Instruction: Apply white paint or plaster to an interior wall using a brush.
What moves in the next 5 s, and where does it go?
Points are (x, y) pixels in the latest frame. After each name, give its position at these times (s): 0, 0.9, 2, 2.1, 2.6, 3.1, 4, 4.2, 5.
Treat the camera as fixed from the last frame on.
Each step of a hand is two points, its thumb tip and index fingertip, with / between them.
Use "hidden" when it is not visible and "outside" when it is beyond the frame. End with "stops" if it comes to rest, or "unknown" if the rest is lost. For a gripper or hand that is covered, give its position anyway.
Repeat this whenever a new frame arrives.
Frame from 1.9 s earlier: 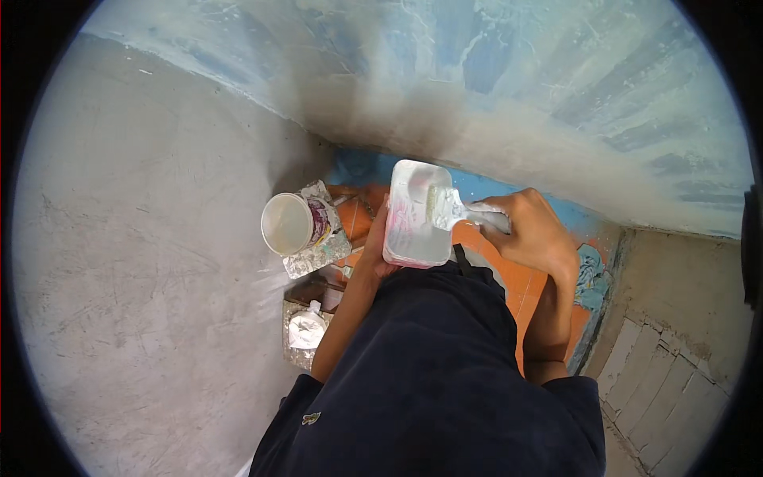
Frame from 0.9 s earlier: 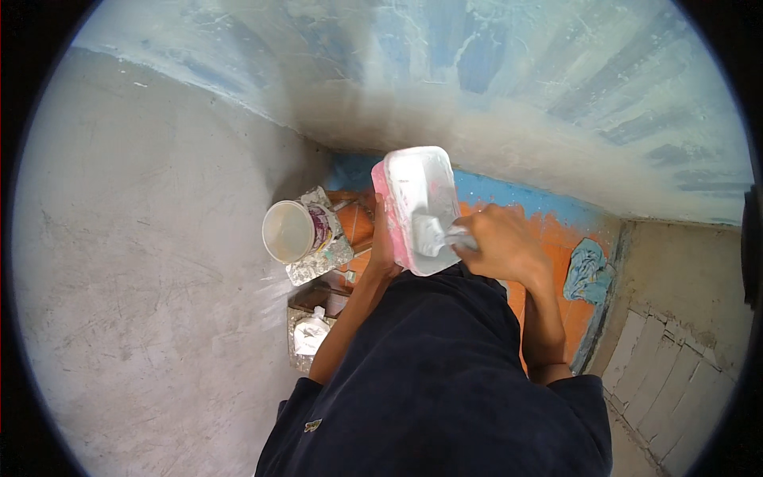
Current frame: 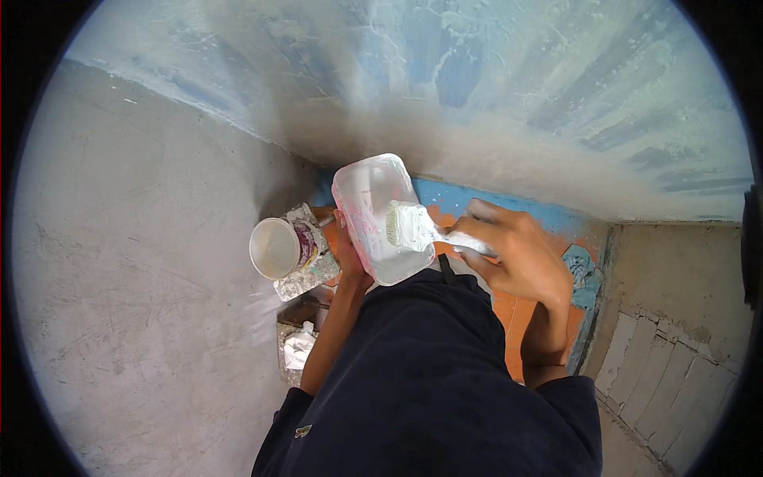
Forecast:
white and pink plastic paint tub: (383, 219) (390, 225) (353, 237) (346, 241) (262, 237) (237, 239) (244, 235) stops
white paint-covered brush: (432, 233) (421, 254) (423, 211) (416, 197) (375, 164) (294, 29) outside hidden outside
left hand: (340, 213)/(369, 195) (344, 221)/(375, 200) (320, 242)/(347, 224) (314, 245)/(339, 227) (238, 248)/(257, 225) (218, 251)/(236, 227) (223, 244)/(241, 223) (222, 243)/(239, 223) (217, 241)/(232, 222)
right hand: (468, 251)/(459, 232) (447, 267)/(435, 249) (438, 224)/(427, 230) (431, 210)/(420, 216) (378, 174)/(369, 180) (300, 62)/(301, 26) outside outside outside

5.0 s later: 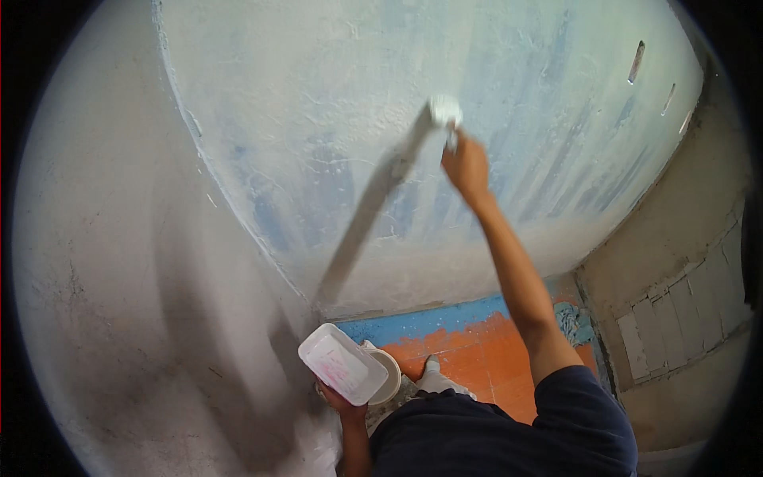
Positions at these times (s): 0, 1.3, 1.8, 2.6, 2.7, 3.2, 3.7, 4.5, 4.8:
white and pink plastic paint tub: (343, 364) (344, 370) (370, 367) (362, 365) (363, 364) (359, 362) (362, 355) (359, 354) (360, 362)
white paint-covered brush: (451, 123) (451, 137) (432, 241) (441, 239) (448, 231) (459, 195) (495, 103) (449, 179) (439, 114)
left hand: (316, 377)/(329, 355) (314, 373)/(329, 355) (335, 368)/(352, 354) (331, 371)/(348, 355) (332, 373)/(348, 356) (328, 373)/(345, 354) (334, 368)/(351, 350) (348, 369)/(347, 348) (353, 370)/(346, 347)
right hand: (451, 147)/(455, 125) (457, 154)/(456, 141) (434, 255)/(437, 240) (443, 252)/(444, 237) (450, 237)/(451, 225) (455, 216)/(462, 196) (491, 131)/(496, 114) (446, 201)/(452, 179) (451, 122)/(456, 113)

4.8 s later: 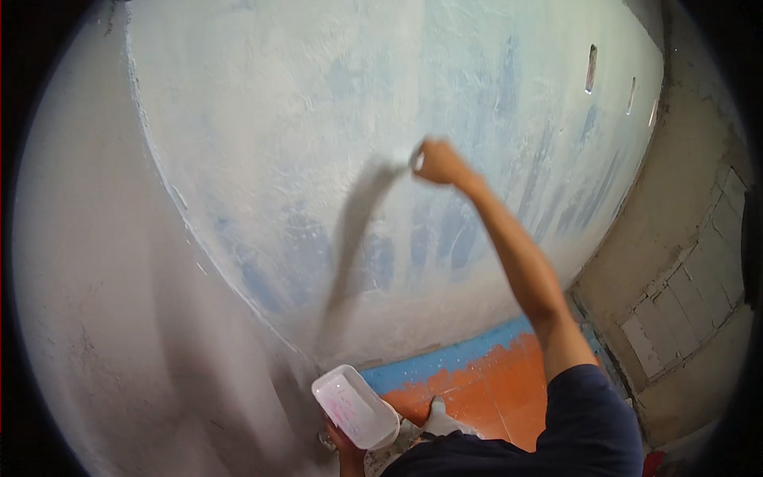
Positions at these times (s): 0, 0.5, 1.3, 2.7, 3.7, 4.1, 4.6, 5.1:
white and pink plastic paint tub: (355, 408) (358, 399) (375, 390) (358, 404) (362, 401) (367, 398) (370, 391) (368, 390)
white paint-covered brush: (407, 165) (413, 232) (414, 192) (378, 60) (422, 178) outside (424, 205) (423, 10)
left hand: (349, 416)/(342, 395) (369, 406)/(341, 380) (339, 393)/(359, 376) (351, 433)/(331, 414) (355, 415)/(349, 393) (346, 403)/(365, 387) (344, 404)/(354, 386) (333, 400)/(346, 381)
right hand: (418, 172)/(423, 161) (427, 229)/(426, 218) (425, 202)/(421, 187) (386, 91)/(387, 60) (433, 206)/(429, 185) (439, 7)/outside (429, 204)/(430, 199) (432, 30)/(434, 10)

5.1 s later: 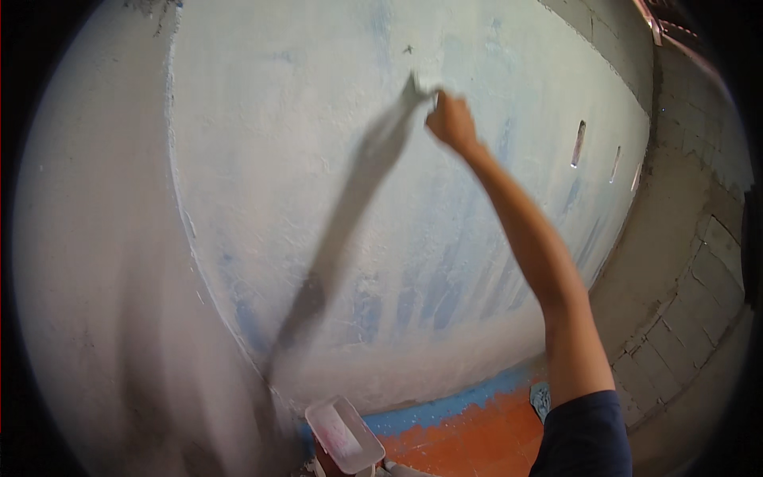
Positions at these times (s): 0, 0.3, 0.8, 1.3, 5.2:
white paint-covered brush: (428, 93) (407, 227) (442, 54) (422, 167) (423, 89)
right hand: (433, 114)/(437, 94) (429, 212)/(426, 211) (443, 63)/(446, 50) (446, 166)/(445, 163) (433, 105)/(435, 95)

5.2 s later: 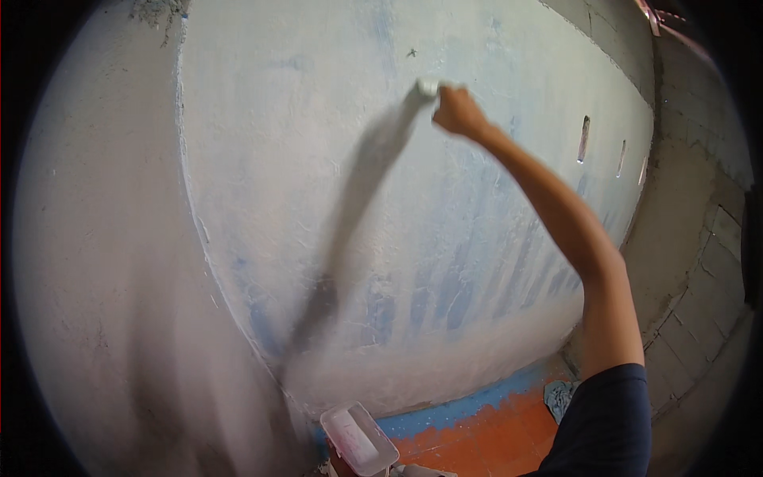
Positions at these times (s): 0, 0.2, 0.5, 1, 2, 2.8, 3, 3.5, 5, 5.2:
white paint-covered brush: (433, 89) (419, 188) (438, 45) (424, 240) (424, 114) (432, 51) (427, 159) (413, 107) (440, 306) (461, 148)
right hand: (444, 105)/(445, 96) (445, 167)/(446, 164) (453, 42)/(459, 46) (444, 212)/(450, 207) (441, 128)/(430, 117) (433, 62)/(439, 53) (427, 186)/(427, 173) (415, 120)/(423, 111) (449, 305)/(453, 292) (465, 176)/(469, 167)

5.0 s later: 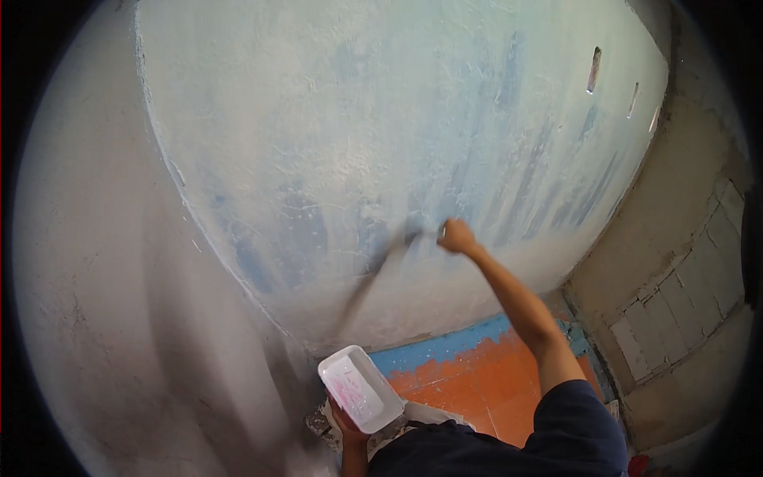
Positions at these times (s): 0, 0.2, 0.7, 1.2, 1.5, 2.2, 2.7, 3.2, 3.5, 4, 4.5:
white and pink plastic paint tub: (361, 389) (351, 395) (357, 390) (433, 366) (464, 353) (491, 345) (498, 349) (495, 349) (487, 352) (441, 383) (364, 400)
white paint-covered brush: (430, 234) (446, 63) (419, 302) (479, 322) (514, 318) (534, 332) (531, 332) (529, 341) (522, 336) (482, 352) (410, 343)
left hand: (328, 399)/(344, 380) (323, 406)/(339, 389) (329, 402)/(346, 381) (398, 367)/(414, 355) (437, 354)/(450, 342) (475, 348)/(473, 335) (475, 349)/(482, 334) (474, 345)/(482, 332) (462, 355)/(472, 339) (422, 397)/(424, 378) (342, 418)/(349, 394)
right hand: (439, 233)/(444, 219) (452, 92)/(457, 83) (418, 307)/(418, 294) (493, 329)/(484, 314) (532, 324)/(523, 307) (550, 332)/(543, 329) (546, 334)/(541, 330) (540, 339)/(536, 335) (536, 334)/(531, 329) (498, 349)/(496, 350) (429, 343)/(417, 345)

